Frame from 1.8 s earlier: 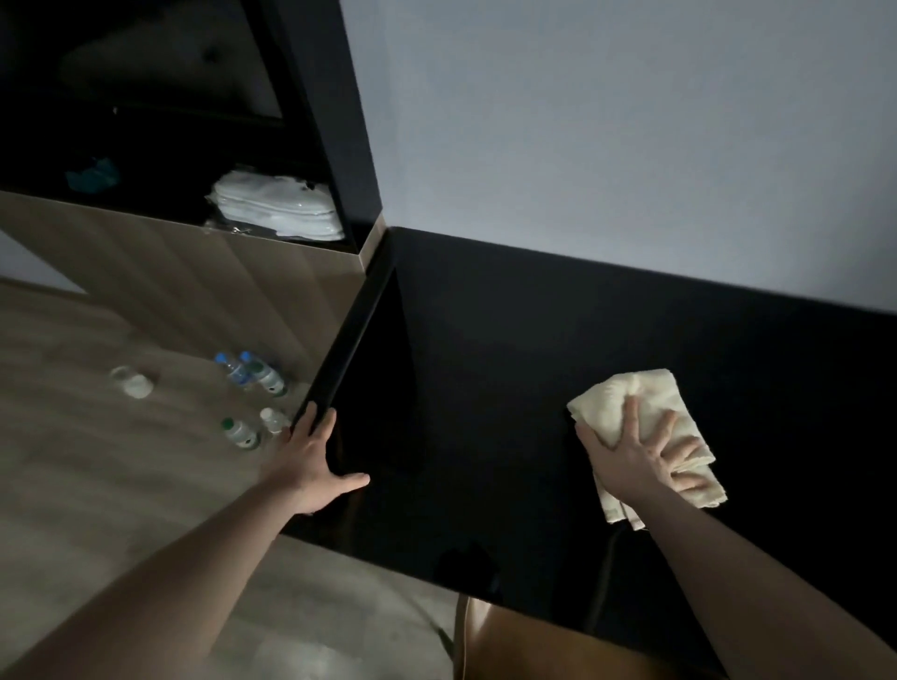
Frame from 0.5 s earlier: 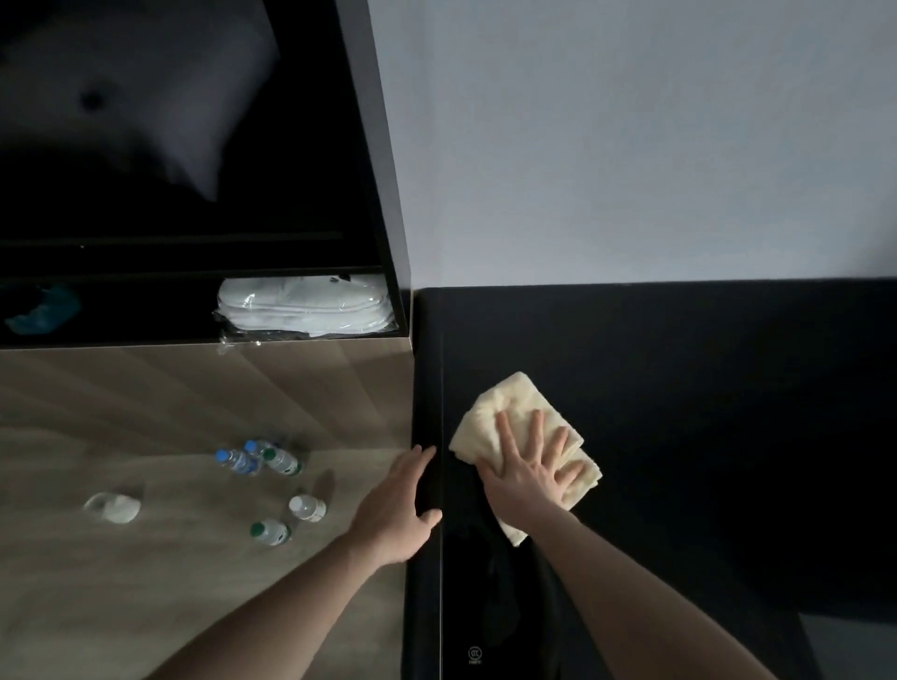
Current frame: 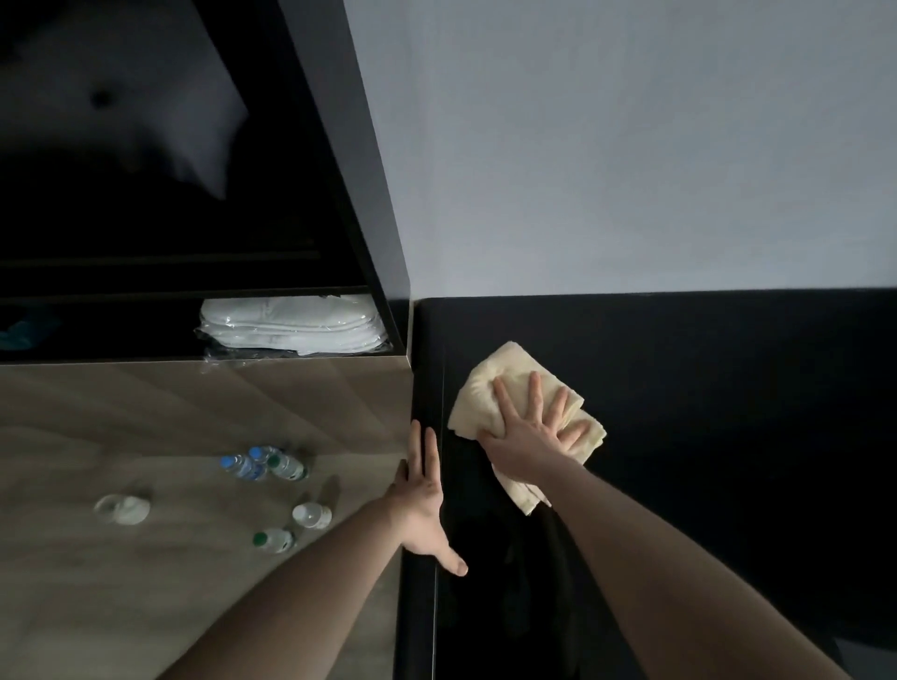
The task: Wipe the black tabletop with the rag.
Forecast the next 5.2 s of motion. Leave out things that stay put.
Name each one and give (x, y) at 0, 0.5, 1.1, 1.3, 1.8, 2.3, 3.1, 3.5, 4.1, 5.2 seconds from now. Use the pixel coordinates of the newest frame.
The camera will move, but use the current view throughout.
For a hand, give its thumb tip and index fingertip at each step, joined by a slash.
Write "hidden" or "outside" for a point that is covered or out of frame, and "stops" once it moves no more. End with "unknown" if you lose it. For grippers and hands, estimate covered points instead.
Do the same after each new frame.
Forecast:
cream folded rag: (523, 418) (495, 347) (507, 434) (513, 430) (633, 452) (797, 459) (799, 484) outside outside outside
left hand: (465, 570)/(427, 429) (466, 567)/(437, 427) (462, 563)/(433, 425) (464, 566)/(431, 427) (582, 559)/(496, 470) (715, 625)/(580, 508) (752, 624)/(665, 500) outside/(893, 532) outside outside
right hand: (484, 433)/(494, 379) (464, 361)/(468, 318) (467, 451)/(478, 397) (475, 445)/(487, 393) (595, 463)/(608, 412) (752, 463)/(766, 416) (764, 507)/(762, 446) outside outside outside

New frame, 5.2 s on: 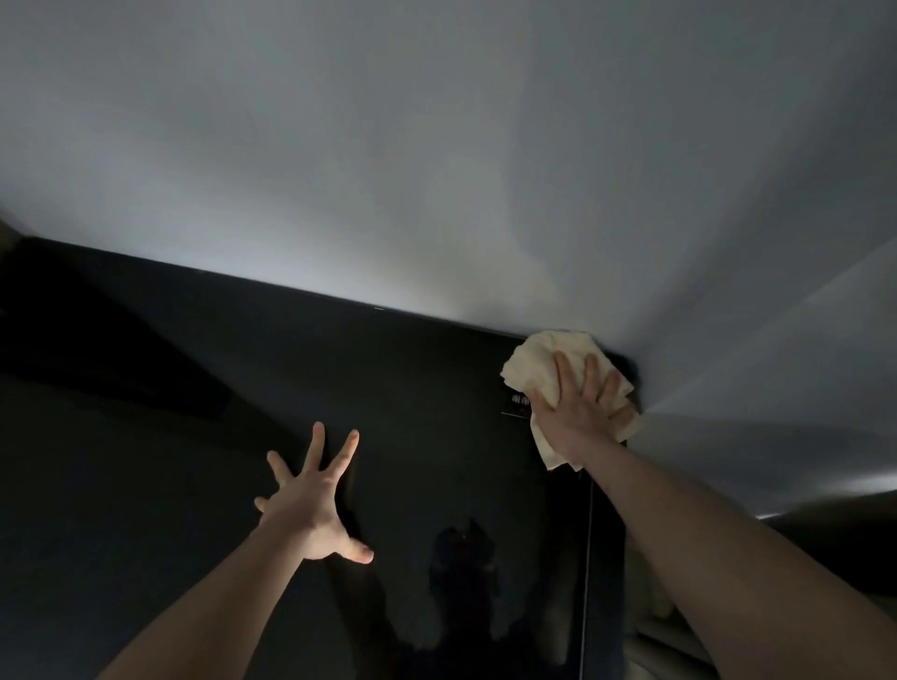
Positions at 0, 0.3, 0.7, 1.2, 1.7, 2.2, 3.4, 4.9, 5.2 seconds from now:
cream folded rag: (568, 394) (571, 428) (548, 519) (488, 486) (270, 442) (222, 520) (28, 474) outside outside
left hand: (373, 560)/(353, 428) (376, 558)/(353, 430) (333, 595)/(337, 476) (298, 575)/(310, 487) outside outside outside outside outside
right hand: (529, 389)/(558, 357) (530, 427)/(561, 392) (498, 503)/(542, 471) (440, 476)/(482, 444) (219, 440)/(263, 401) (175, 515)/(233, 473) outside/(60, 429) outside outside

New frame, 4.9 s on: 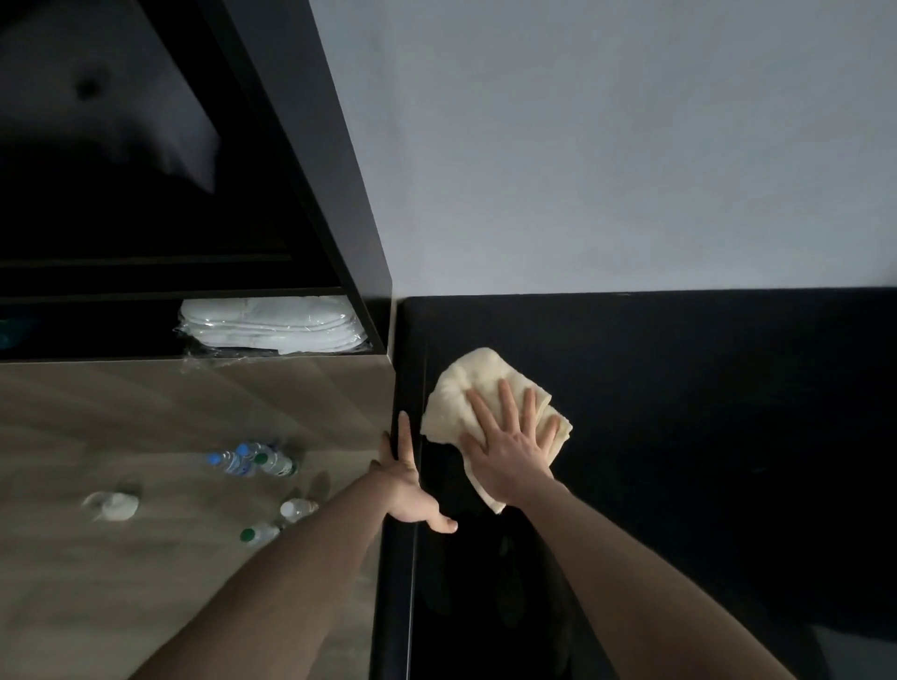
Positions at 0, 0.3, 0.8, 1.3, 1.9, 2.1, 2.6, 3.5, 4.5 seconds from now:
cream folded rag: (493, 421) (558, 493) (537, 392) (618, 388) (808, 434) (789, 418) (736, 403) outside outside
left hand: (454, 526)/(399, 411) (461, 537)/(404, 427) (466, 532)/(410, 416) (593, 529)/(550, 433) (728, 568)/(618, 452) (729, 565)/(619, 448) (716, 561)/(613, 449) outside/(835, 389) outside/(841, 378)
right hand: (464, 431)/(470, 389) (528, 510)/(531, 455) (505, 396)/(520, 358) (591, 390)/(602, 353) (774, 433)/(791, 395) (754, 412)/(769, 377) (710, 409)/(705, 369) outside outside

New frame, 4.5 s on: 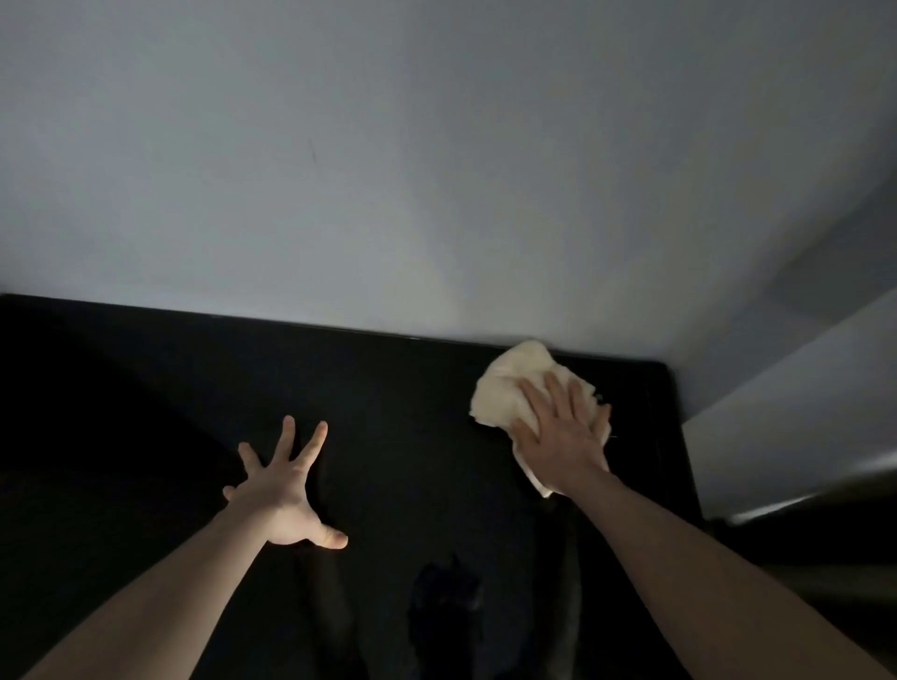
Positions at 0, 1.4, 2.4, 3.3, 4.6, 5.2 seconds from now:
cream folded rag: (540, 411) (246, 509) (52, 477) outside (73, 477) (15, 507)
left hand: (348, 543)/(321, 419) outside outside outside outside outside
right hand: (518, 416)/(529, 380) (208, 527)/(250, 470) (5, 480)/(75, 445) outside (28, 475)/(94, 446) outside/(28, 474)

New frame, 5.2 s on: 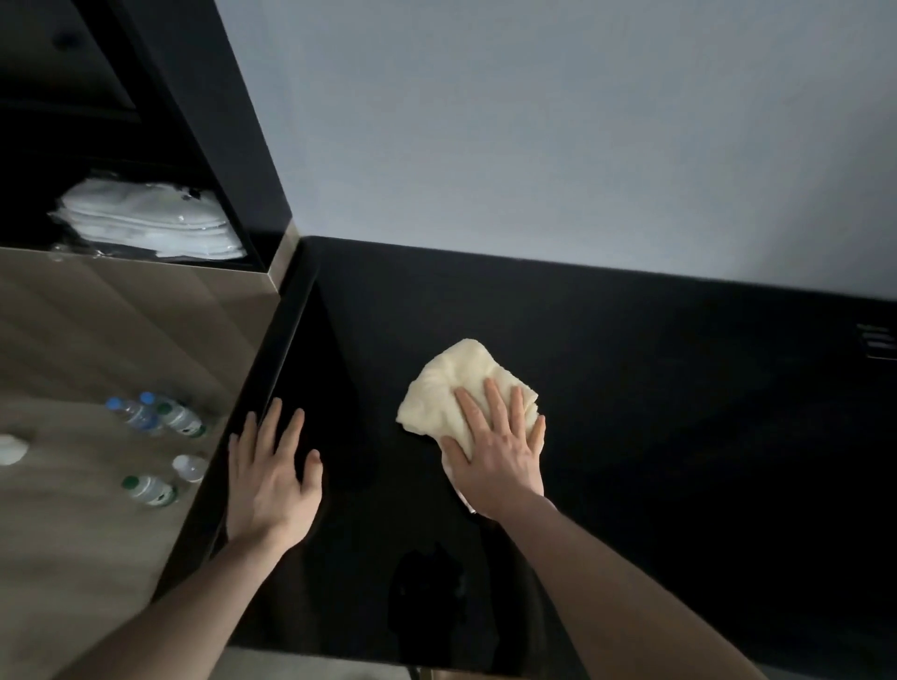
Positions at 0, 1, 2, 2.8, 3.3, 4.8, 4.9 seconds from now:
cream folded rag: (468, 414) (761, 439) outside outside (814, 464) (527, 437) (508, 436)
left hand: (313, 452)/(298, 416) (662, 522)/(613, 461) (769, 530)/(703, 486) (768, 529)/(708, 484) (783, 544)/(735, 488) (325, 515)/(300, 466) (265, 502)/(235, 459)
right hand: (445, 435)/(463, 387) (723, 447)/(741, 412) outside (888, 470)/outside (774, 484)/(798, 442) (482, 449)/(518, 414) (461, 440)/(501, 411)

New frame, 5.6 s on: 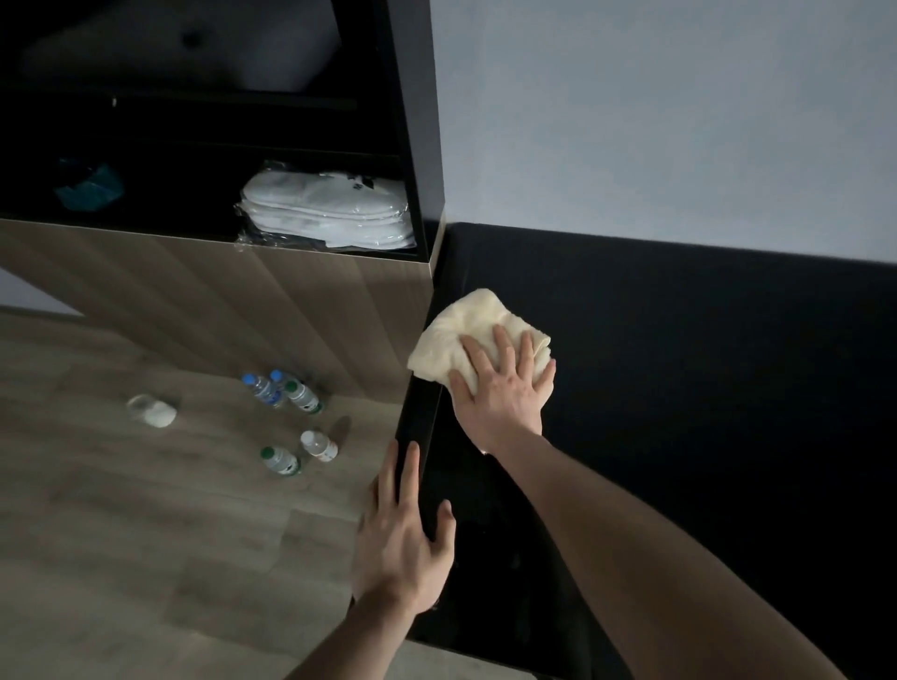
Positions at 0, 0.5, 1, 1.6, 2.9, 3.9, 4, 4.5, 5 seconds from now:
cream folded rag: (481, 358) (516, 425) (709, 470) outside outside outside outside (754, 512) (823, 495)
left hand: (446, 500)/(411, 441) (441, 507)/(407, 448) (596, 559)/(556, 488) outside/(846, 529) outside (734, 631)/(639, 569) (646, 604)/(566, 551) (572, 581)/(486, 534) (631, 625)/(490, 531)
right hand: (455, 371)/(466, 338) (497, 450)/(506, 401) (693, 498)/(692, 442) outside outside outside outside (742, 563)/(740, 494) (777, 534)/(802, 477)

